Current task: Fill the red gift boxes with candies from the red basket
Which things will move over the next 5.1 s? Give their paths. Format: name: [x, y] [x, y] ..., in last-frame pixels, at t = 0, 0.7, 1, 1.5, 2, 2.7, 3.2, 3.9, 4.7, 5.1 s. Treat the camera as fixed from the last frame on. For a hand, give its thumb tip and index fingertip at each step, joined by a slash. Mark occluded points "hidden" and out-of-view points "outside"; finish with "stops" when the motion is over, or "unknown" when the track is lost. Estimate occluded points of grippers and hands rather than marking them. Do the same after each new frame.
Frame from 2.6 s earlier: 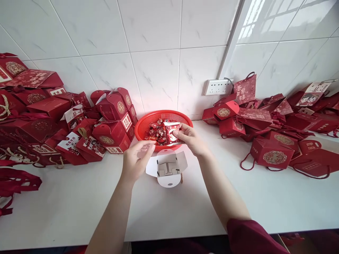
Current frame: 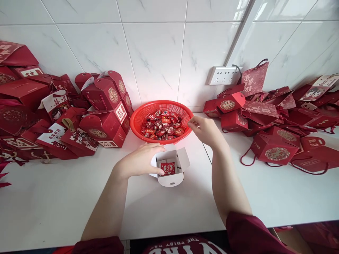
small red wrapped candy: hidden hidden hidden [170, 123] [164, 132] [168, 137] [160, 171] hidden hidden hidden
left hand: [165, 173]/[170, 154] [167, 181]/[175, 155] [166, 181]/[175, 156] [167, 182]/[174, 155] [164, 137]/[163, 136] [167, 143]/[164, 146] [160, 154]/[161, 147] [168, 184]/[174, 156] stops
right hand: [189, 124]/[187, 126] [172, 138]/[168, 125] [167, 126]/[168, 120] [169, 122]/[172, 123] [168, 133]/[165, 131] [168, 141]/[167, 141] [177, 142]/[174, 143] [170, 141]/[167, 138] unknown

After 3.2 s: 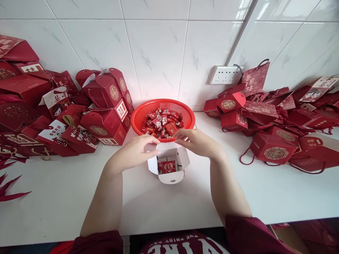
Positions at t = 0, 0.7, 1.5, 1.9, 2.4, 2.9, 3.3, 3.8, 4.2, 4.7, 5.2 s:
pink and white wrapped candy: hidden hidden hidden hidden hidden hidden hidden [159, 125] [170, 135] [179, 169] [179, 169]
left hand: [161, 152]/[162, 145] [168, 181]/[174, 154] [167, 178]/[173, 155] [167, 179]/[173, 155] [167, 180]/[173, 155] [167, 180]/[174, 156] [166, 181]/[173, 156] [168, 175]/[173, 152] [161, 155]/[162, 142] [153, 156]/[150, 143] [171, 188]/[161, 159]
right hand: [178, 140]/[175, 141] [170, 140]/[167, 137] unknown

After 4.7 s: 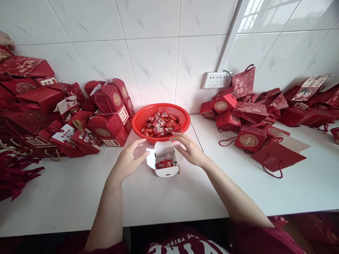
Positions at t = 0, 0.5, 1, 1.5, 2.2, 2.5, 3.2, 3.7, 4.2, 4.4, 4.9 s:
red gift box with gold rope handle: [165, 161] [167, 163] [166, 167] [164, 170] [150, 169] [74, 124] [94, 114] stops
left hand: [150, 151]/[147, 141] [166, 180]/[157, 155] [159, 171]/[161, 169] [154, 169]/[156, 160] [156, 182]/[151, 165] [85, 132]/[53, 112] [110, 122]/[70, 117] [107, 121]/[79, 119] [103, 121]/[75, 117] [107, 121]/[75, 117] [107, 123]/[80, 119]
right hand: [176, 145]/[170, 140] [178, 161]/[173, 149] [173, 167]/[169, 158] [170, 170]/[164, 164] [160, 174]/[156, 168] [168, 168]/[165, 163] [167, 170]/[162, 166] stops

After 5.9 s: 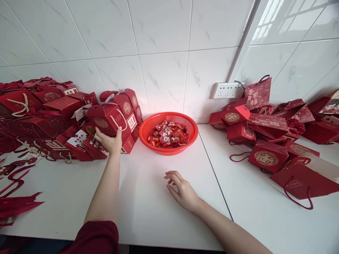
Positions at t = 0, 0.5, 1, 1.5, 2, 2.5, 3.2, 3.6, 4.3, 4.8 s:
red gift box with dark red cord handle: [305, 179] [305, 179] [305, 179] [311, 175] [199, 183] [182, 188] [179, 187] [180, 187] [181, 192] [178, 192]
left hand: [121, 129]/[97, 127] [134, 144]/[110, 139] [173, 173]/[179, 163] [174, 171]/[179, 161] [170, 163]/[175, 157] [162, 185]/[169, 178] [167, 190]/[162, 172] [169, 190]/[178, 180] [174, 192]/[173, 165] [172, 174]/[175, 172]
right hand: [171, 186]/[165, 181] [171, 185]/[165, 179] [220, 148]/[219, 142] [313, 179]/[312, 175] [228, 189]/[220, 190] [212, 187]/[201, 181] [192, 182]/[186, 177] [190, 185]/[184, 177] [195, 215]/[184, 170] [190, 209]/[184, 201]

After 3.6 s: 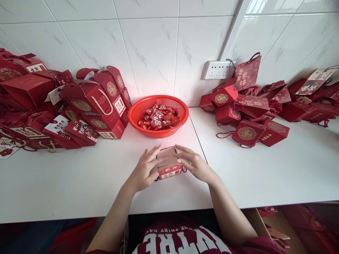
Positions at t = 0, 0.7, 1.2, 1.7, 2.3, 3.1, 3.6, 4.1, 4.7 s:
red gift box with dark red cord handle: [169, 164] [170, 168] [168, 168] [165, 160] [168, 161] [168, 163] [165, 155] [163, 152] [162, 153]
left hand: [159, 168]/[168, 158] [164, 169]/[162, 145] [162, 154]/[165, 152] [153, 154]/[150, 162] [156, 156]/[154, 168] [155, 153]/[158, 147] [154, 143]/[156, 145] [152, 140]/[152, 138] [151, 140]/[153, 139]
right hand: [179, 161]/[173, 156] [183, 185]/[173, 149] [179, 181]/[173, 176] [184, 155]/[180, 154] [179, 153]/[182, 163] [166, 147]/[165, 150] [164, 141]/[164, 144] unknown

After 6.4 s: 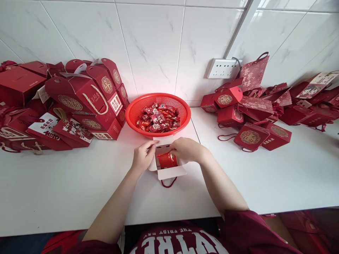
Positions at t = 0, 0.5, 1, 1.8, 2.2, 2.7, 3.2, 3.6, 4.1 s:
dark red wrapped candy: hidden hidden hidden hidden [167, 116] [166, 112] [173, 109] [179, 102] [176, 112]
right hand: [175, 149]/[176, 154] [167, 158]/[167, 161] unknown

